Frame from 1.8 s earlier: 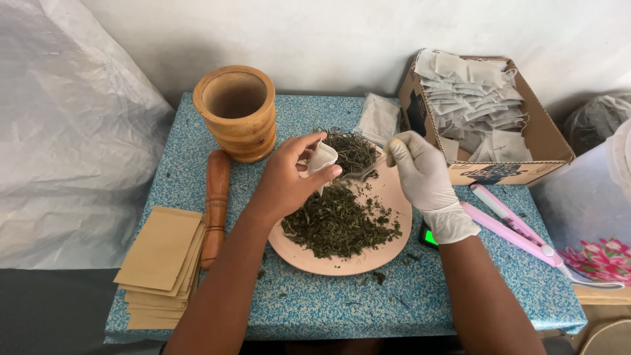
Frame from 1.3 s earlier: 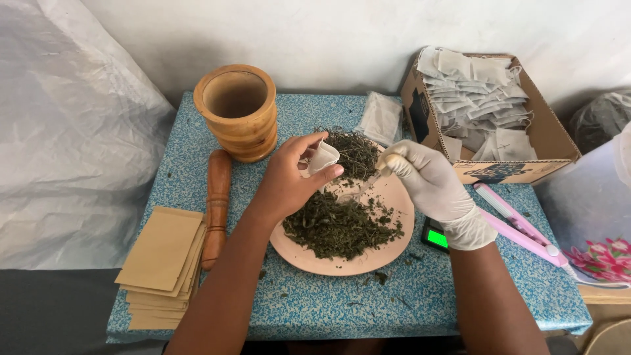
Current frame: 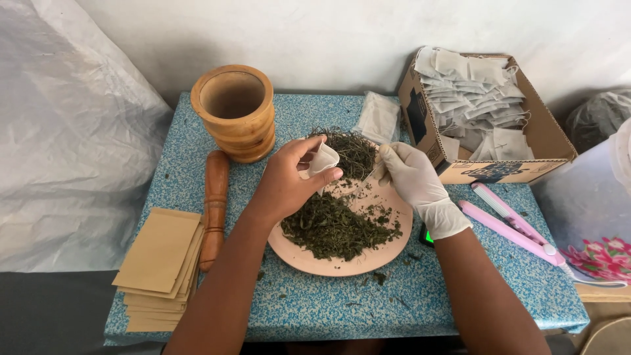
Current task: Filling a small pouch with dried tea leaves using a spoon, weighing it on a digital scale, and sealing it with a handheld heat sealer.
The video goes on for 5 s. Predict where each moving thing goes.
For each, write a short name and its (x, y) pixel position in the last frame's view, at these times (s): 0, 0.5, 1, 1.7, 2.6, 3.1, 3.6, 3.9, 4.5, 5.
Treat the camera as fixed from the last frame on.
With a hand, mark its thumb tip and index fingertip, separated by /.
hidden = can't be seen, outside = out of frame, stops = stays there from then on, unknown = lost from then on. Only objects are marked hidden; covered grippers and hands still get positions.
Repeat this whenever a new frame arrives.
clear plastic spoon: (366, 180) (364, 176) (366, 173) (365, 175) (357, 178) (364, 173) (368, 169) (383, 150) (381, 144) (376, 153)
right hand: (381, 146)/(374, 161) (382, 141)/(376, 159) (395, 132)/(386, 151) (400, 133)/(389, 151) (370, 146)/(365, 163) (395, 133)/(387, 149) (405, 128)/(394, 145) (442, 120)/(423, 134) (441, 124)/(422, 135) (427, 133)/(412, 142)

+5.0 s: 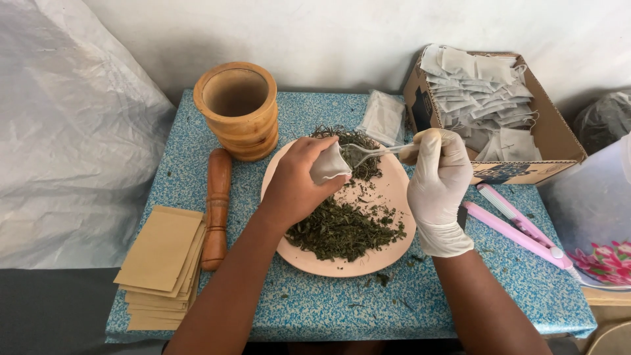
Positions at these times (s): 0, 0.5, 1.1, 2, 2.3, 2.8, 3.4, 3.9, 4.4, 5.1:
small white tea pouch: (329, 164) (342, 177) (339, 167) (338, 165) (337, 163) (337, 162) (334, 161) (333, 160) (335, 164) (314, 152)
clear plastic spoon: (381, 152) (362, 168) (371, 165) (376, 160) (389, 147) (395, 144) (395, 154) (394, 164) (389, 156) (388, 151)
left hand: (345, 175)/(335, 137) (354, 188)/(357, 151) (340, 182)/(340, 143) (339, 179)/(338, 141) (349, 174)/(336, 139) (356, 175)/(338, 144) (337, 174)/(330, 140) (329, 172)/(323, 138) (333, 177)/(329, 141) (330, 160)/(315, 124)
right hand: (432, 132)/(417, 141) (391, 150)/(382, 159) (405, 157)/(395, 157) (418, 153)/(405, 150) (441, 152)/(425, 146) (466, 150)/(444, 147) (462, 136)/(438, 146) (449, 141)/(432, 156) (436, 148)/(419, 154) (442, 129)/(420, 138)

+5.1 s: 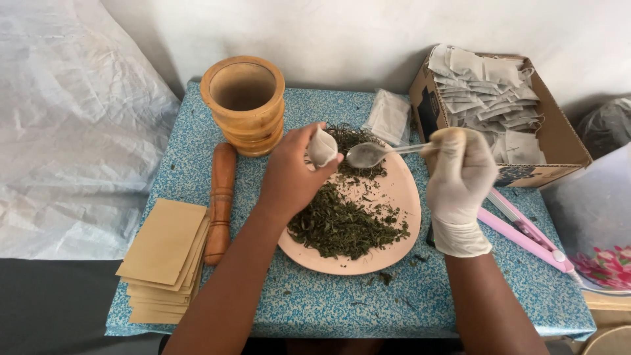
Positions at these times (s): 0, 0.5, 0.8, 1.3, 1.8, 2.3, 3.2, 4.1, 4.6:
small white tea pouch: (321, 149) (313, 142) (319, 147) (323, 150) (323, 150) (323, 151) (324, 152) (335, 161) (335, 161)
clear plastic spoon: (396, 150) (357, 190) (376, 182) (391, 189) (393, 176) (396, 177) (383, 182) (404, 144) (407, 141)
left hand: (337, 157)/(323, 121) (332, 148)/(310, 119) (340, 156)/(318, 125) (344, 161)/(324, 128) (344, 162)/(323, 129) (344, 162)/(326, 128) (346, 164)/(325, 129) (345, 175)/(337, 139) (345, 172)/(335, 136)
right hand: (452, 129)/(429, 138) (383, 150)/(371, 166) (409, 133)/(396, 154) (397, 149)/(397, 170) (422, 128)/(409, 151) (419, 131)/(413, 150) (410, 129)/(402, 152) (470, 121)/(447, 133) (475, 118)/(452, 131)

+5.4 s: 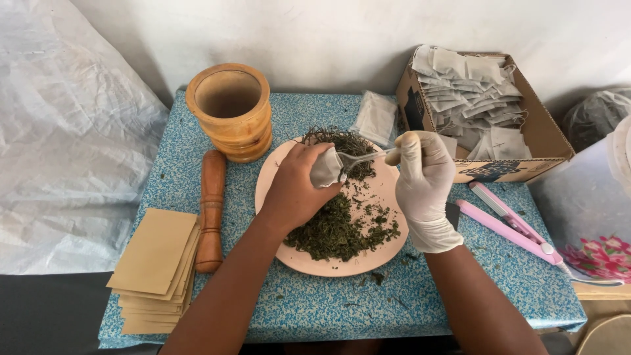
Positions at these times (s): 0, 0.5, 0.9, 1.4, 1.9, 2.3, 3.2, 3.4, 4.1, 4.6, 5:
small white tea pouch: (326, 168) (335, 171) (337, 153) (335, 170) (339, 166) (333, 165) (323, 155) (323, 157) (325, 161) (329, 163) (336, 165)
clear plastic spoon: (371, 156) (359, 160) (364, 153) (361, 161) (380, 166) (363, 164) (397, 144) (393, 143) (390, 150) (378, 158) (364, 162)
left hand: (338, 179)/(330, 143) (344, 184)/(341, 146) (337, 177)/(335, 134) (340, 180)/(340, 133) (333, 182)/(336, 144) (342, 177)/(336, 137) (336, 170)/(328, 142) (339, 169)/(322, 131) (332, 174)/(318, 130) (333, 176)/(323, 128) (336, 178)/(330, 135)
right hand: (409, 132)/(397, 144) (384, 146)/(376, 151) (388, 147)/(379, 147) (382, 147)/(376, 152) (422, 160)/(404, 155) (388, 158)/(381, 154) (467, 147)/(437, 141) (458, 143)/(431, 141) (439, 141)/(419, 142) (416, 147)/(400, 149) (394, 151)/(381, 154)

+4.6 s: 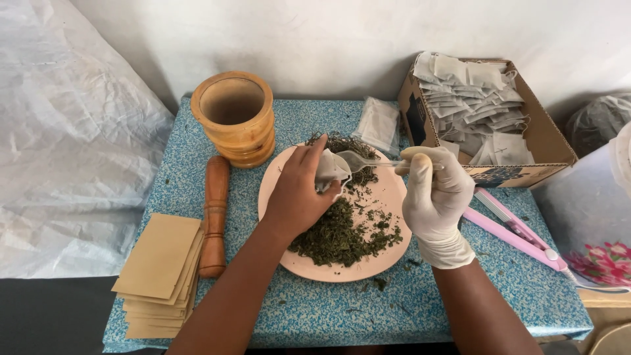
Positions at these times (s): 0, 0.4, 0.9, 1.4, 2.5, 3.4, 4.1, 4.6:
small white tea pouch: (331, 169) (338, 171) (334, 167) (335, 167) (318, 157) (323, 161) (328, 166) (334, 171)
clear plastic spoon: (380, 164) (366, 168) (391, 158) (384, 164) (383, 178) (379, 177) (393, 156) (391, 152)
left hand: (335, 181)/(325, 135) (338, 184)/(332, 141) (334, 180)/(326, 137) (337, 183)/(329, 137) (329, 169)/(313, 129) (334, 173)/(318, 131) (334, 181)/(328, 135) (339, 187)/(336, 136)
right hand: (417, 154)/(401, 156) (395, 157)/(382, 160) (442, 155)/(420, 153) (426, 155)/(406, 156) (404, 142)/(396, 158) (391, 142)/(384, 163) (454, 124)/(430, 139) (448, 128)/(425, 141)

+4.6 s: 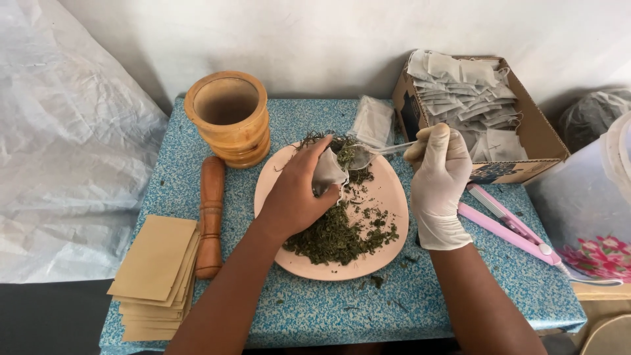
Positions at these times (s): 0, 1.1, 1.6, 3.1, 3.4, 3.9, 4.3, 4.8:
small white tea pouch: (329, 170) (335, 162) (335, 163) (316, 157) (317, 157) (319, 158) (319, 159) (323, 163)
clear plastic spoon: (386, 150) (365, 157) (369, 157) (368, 174) (354, 186) (353, 185) (354, 182) (371, 175)
left hand: (335, 185)/(331, 134) (334, 179)/(332, 142) (332, 179)/(331, 142) (326, 168)/(311, 129) (328, 166)/(309, 127) (328, 167)/(312, 128) (327, 170)/(311, 127) (334, 175)/(320, 133)
right hand: (442, 125)/(420, 138) (402, 142)/(389, 147) (408, 146)/(394, 147) (401, 136)/(386, 152) (374, 151)/(365, 168) (371, 151)/(365, 169) (383, 141)/(369, 160) (383, 142)/(379, 159)

